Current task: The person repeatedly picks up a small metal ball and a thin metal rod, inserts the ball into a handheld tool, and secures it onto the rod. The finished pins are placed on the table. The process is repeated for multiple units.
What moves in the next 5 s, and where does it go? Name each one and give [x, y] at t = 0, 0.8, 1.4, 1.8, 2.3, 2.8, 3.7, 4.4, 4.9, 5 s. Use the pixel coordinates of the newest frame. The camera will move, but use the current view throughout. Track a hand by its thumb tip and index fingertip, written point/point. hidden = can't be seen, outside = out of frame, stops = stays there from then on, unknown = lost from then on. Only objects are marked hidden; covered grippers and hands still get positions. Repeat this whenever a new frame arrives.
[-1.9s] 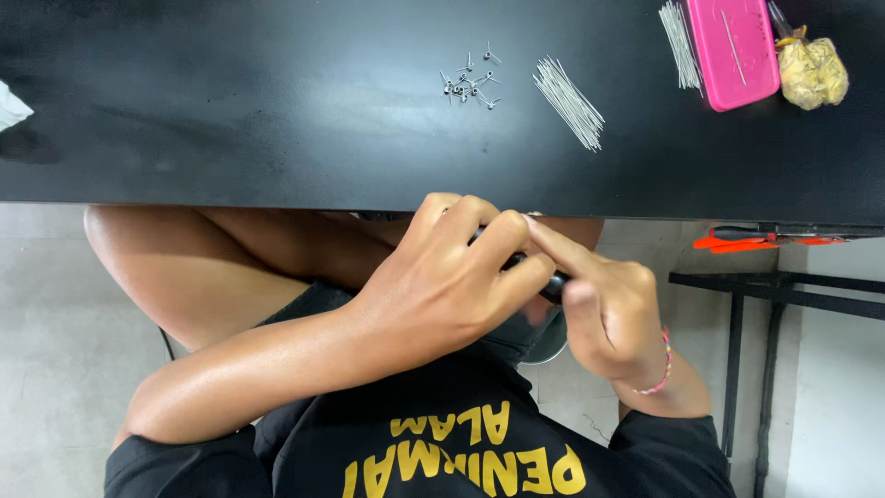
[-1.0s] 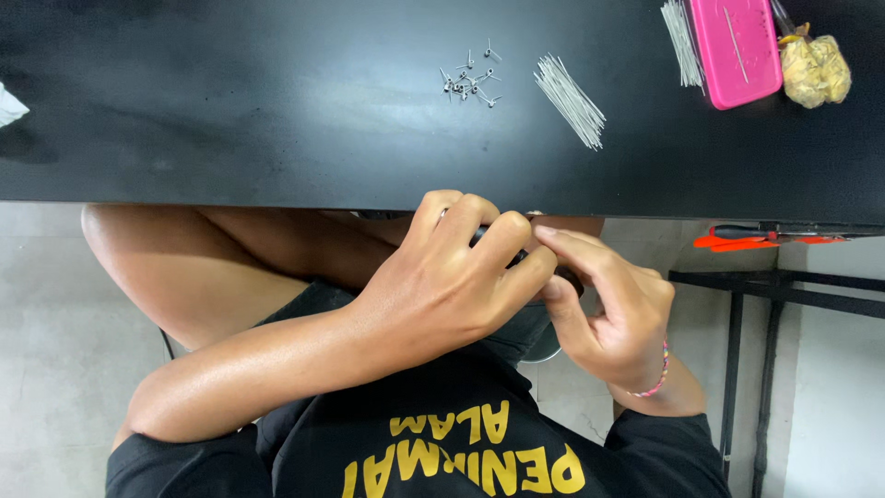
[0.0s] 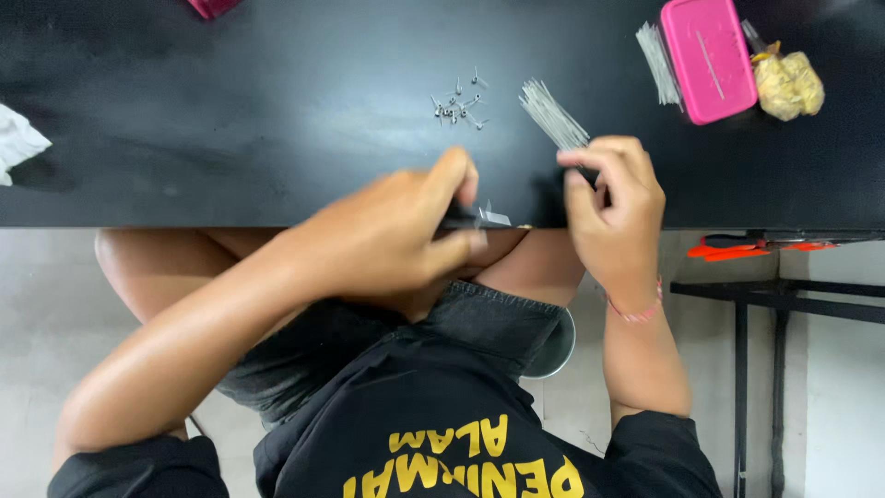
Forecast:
black-handled coiling tool with metal shaft: [467, 221] [496, 150] [514, 304] [514, 292] [506, 249] [508, 265] [486, 239] [479, 241] stops
black cylindrical winding cap: [588, 177] [586, 244] [582, 240] [580, 237] [577, 234] [577, 271] [561, 275] [545, 276] [553, 282] [542, 291]
thin silver wire rod: hidden [529, 212] [557, 301] [558, 308] [560, 213] [559, 225] [533, 314] hidden hidden hidden
left hand: [481, 243]/[461, 213] [511, 188]/[508, 186] [500, 283]/[496, 278] [513, 299]/[509, 283] [504, 258]/[536, 233] [526, 277]/[547, 257] [510, 236]/[524, 245] [520, 254]/[497, 273] [508, 242]/[513, 254] [546, 268]/[537, 257]
right hand: [580, 175]/[558, 164] [539, 211]/[546, 225] [594, 306]/[566, 301] [582, 319]/[582, 313] [595, 216]/[587, 209] [586, 266]/[581, 265] [595, 260]/[515, 252] [568, 260]/[588, 206] [539, 282]/[532, 229] [561, 274]/[522, 217]

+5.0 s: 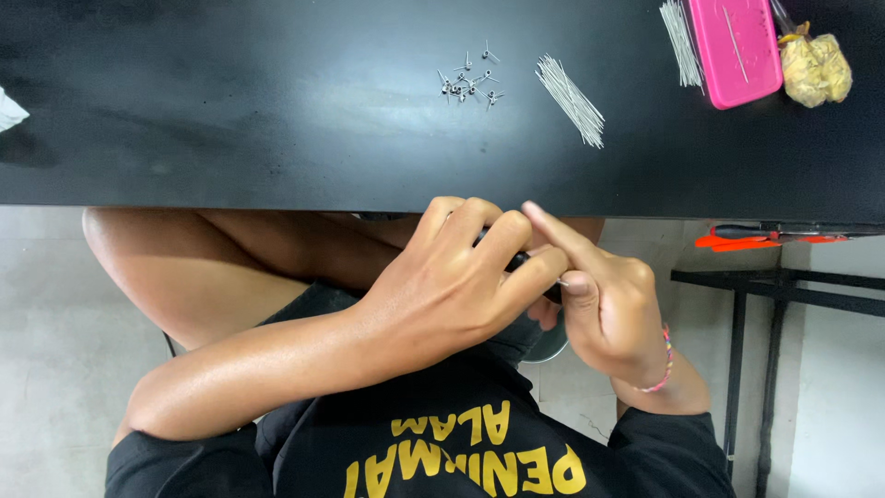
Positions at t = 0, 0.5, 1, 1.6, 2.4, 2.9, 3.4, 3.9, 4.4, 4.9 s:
black-handled coiling tool with metal shaft: [484, 235] [482, 235] [480, 236] [487, 241] [495, 247] [473, 228] [475, 225] [481, 239] [493, 180] [507, 111]
black cylindrical winding cap: [552, 289] [551, 276] [562, 280] [550, 276] [555, 273] [549, 282] [565, 267] [611, 232] [608, 147] [608, 230]
left hand: [559, 265]/[549, 253] [531, 249]/[500, 272] [526, 240]/[540, 243] [527, 254]/[496, 269] [542, 269]/[530, 243] [528, 238]/[536, 235] [551, 300]/[529, 273] [490, 259]/[487, 221] [485, 161]/[430, 74] [519, 159]/[514, 165]
right hand: [575, 273]/[533, 208] [567, 272]/[590, 220] [562, 274]/[546, 216] [568, 271]/[595, 223] [565, 295]/[542, 220] [577, 253]/[557, 214] [599, 226]/[524, 198] [608, 239]/[630, 205] [590, 120]/[595, 128] [555, 196]/[562, 207]

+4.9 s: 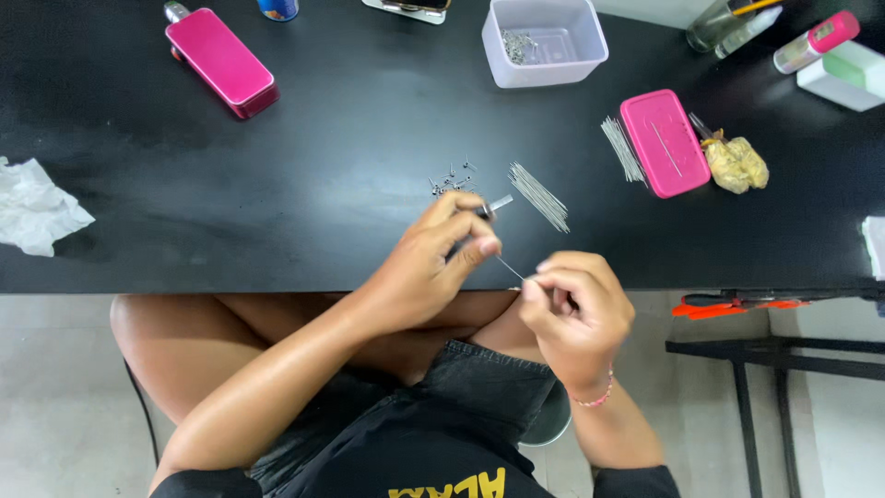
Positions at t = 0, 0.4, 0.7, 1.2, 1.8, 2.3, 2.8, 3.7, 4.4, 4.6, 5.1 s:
black-handled coiling tool with metal shaft: [481, 212] [499, 315] [499, 349] [500, 340] [506, 304] [503, 311] [503, 308] hidden [472, 292] [490, 310] [469, 295]
black cylindrical winding cap: [570, 300] [555, 343] [558, 336] [564, 322] [572, 305] [557, 318] [539, 318] [528, 316] [531, 338] stops
thin silver wire rod: [513, 270] [529, 318] [542, 355] [540, 358] [543, 268] [537, 272] [524, 369] [542, 286] hidden hidden hidden
left hand: [492, 247]/[490, 250] [483, 302]/[482, 297] [489, 327]/[490, 324] [504, 348]/[514, 336] [507, 313]/[529, 295] [510, 319]/[528, 305] [508, 311]/[517, 297] [519, 309]/[522, 285] [508, 296]/[518, 296] [504, 302]/[513, 304] [503, 300]/[509, 308]
right hand: [524, 273]/[531, 282] [576, 319]/[559, 319] [576, 358]/[569, 355] [565, 368]/[563, 358] [582, 312]/[569, 293] [548, 325]/[553, 314] [537, 277]/[574, 314] [528, 320]/[538, 321] [545, 313]/[528, 274] [561, 344]/[526, 285] [555, 301]/[533, 276]

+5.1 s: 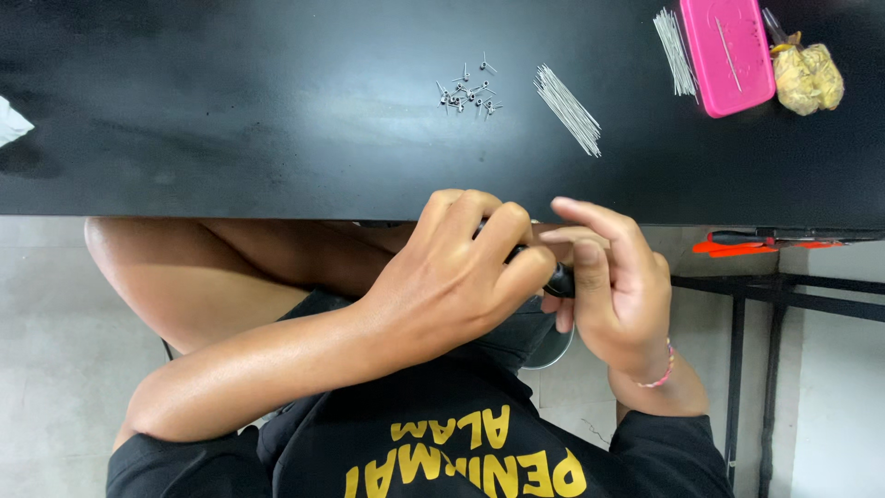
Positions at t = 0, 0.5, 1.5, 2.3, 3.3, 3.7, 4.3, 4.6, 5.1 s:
black-handled coiling tool with metal shaft: [484, 230] [484, 231] [477, 229] [480, 230] [486, 223] [498, 193] [520, 137] [516, 182] [509, 266]
black cylindrical winding cap: [559, 279] [553, 284] [549, 280] [556, 284] [631, 198] [607, 148] [604, 255] [619, 248] [573, 304]
thin silver wire rod: hidden hidden hidden hidden [516, 223] [526, 191] [544, 132] hidden hidden
thin silver wire rod: hidden hidden hidden hidden hidden hidden [548, 201] [560, 192] [552, 271]
left hand: [526, 237]/[532, 247] [526, 237]/[519, 260] [522, 240]/[533, 234] [555, 256]/[545, 242] [499, 239]/[499, 200] [485, 134]/[428, 73] [522, 178]/[536, 167] [429, 73]/[431, 101] [487, 249]/[486, 247]
right hand: [589, 240]/[561, 207] [569, 282]/[534, 212] [571, 261]/[549, 206] [584, 253]/[553, 218] [626, 213]/[653, 188] [595, 123]/[596, 134] [567, 217]/[568, 218] [595, 210]/[588, 209] [597, 269]/[585, 276]

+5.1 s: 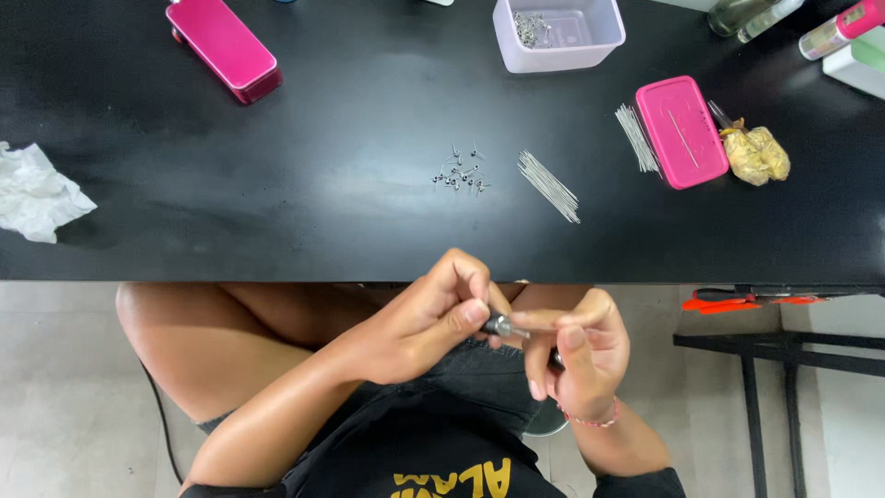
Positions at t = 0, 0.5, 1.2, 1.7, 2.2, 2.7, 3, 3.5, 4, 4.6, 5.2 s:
black-handled coiling tool with metal shaft: [495, 324] [502, 341] [496, 301] [502, 314] [506, 315] [495, 296] [490, 302] [480, 300] [470, 298] stops
black cylindrical winding cap: [556, 358] [557, 325] [558, 283] [564, 319] [544, 325] [534, 313] [539, 327] [536, 329] [535, 340] stops
thin silver wire rod: [536, 329] [534, 353] [526, 259] [534, 274] [519, 371] [517, 343] [542, 294] hidden hidden hidden hidden
left hand: [476, 309]/[476, 308] [485, 325]/[485, 325] [495, 309]/[516, 289] [512, 325]/[530, 308] [513, 323]/[529, 297] [537, 314]/[513, 290] [503, 302]/[511, 305] [501, 297]/[496, 319] [516, 304]/[527, 298] [496, 301]/[485, 333] [529, 318]/[508, 318]
right hand: [574, 326]/[565, 333] [562, 366]/[559, 360] [561, 293]/[555, 267] [564, 321]/[562, 310] [548, 289]/[529, 324] [529, 317]/[537, 315] [527, 337]/[548, 322] [560, 301]/[530, 278] [549, 327]/[517, 273] [562, 309]/[560, 263] [552, 335]/[519, 283]

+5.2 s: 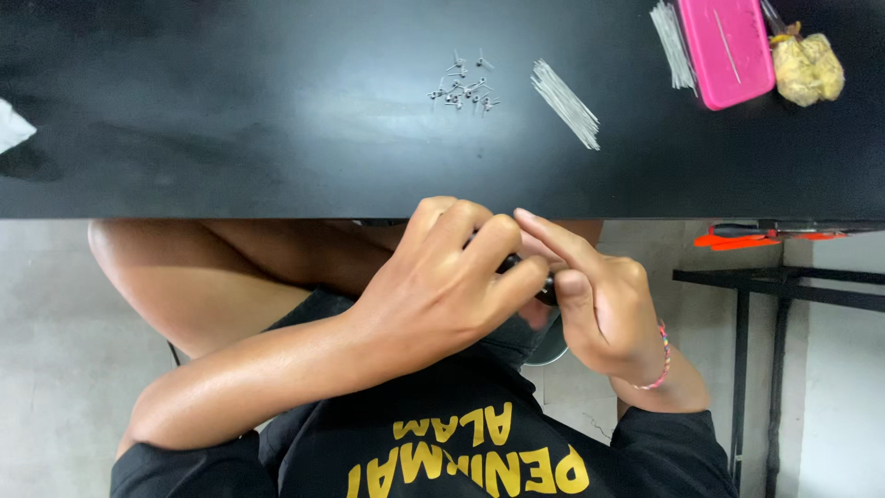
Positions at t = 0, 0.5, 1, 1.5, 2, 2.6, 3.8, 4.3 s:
black-handled coiling tool with metal shaft: [474, 239] [481, 242] [488, 245] [494, 248] [474, 237] hidden [501, 106] [531, 266]
black cylindrical winding cap: [548, 288] [549, 283] [560, 287] [544, 267] [547, 289] [554, 284] [596, 228] [584, 294]
thin silver wire rod: hidden hidden hidden hidden hidden hidden [536, 187] [571, 268]
left hand: [543, 261]/[519, 261] [524, 258]/[499, 277] [505, 240]/[522, 245] [495, 241]/[515, 253] [512, 240]/[531, 254] [535, 291]/[537, 307] [523, 157]/[521, 154] [513, 257]/[510, 251]
right hand: [568, 280]/[531, 219] [578, 268]/[572, 216] [542, 282]/[538, 230] [538, 279]/[547, 276] [565, 269]/[541, 227] [571, 274]/[556, 218] [548, 194]/[554, 207] [620, 281]/[556, 258]

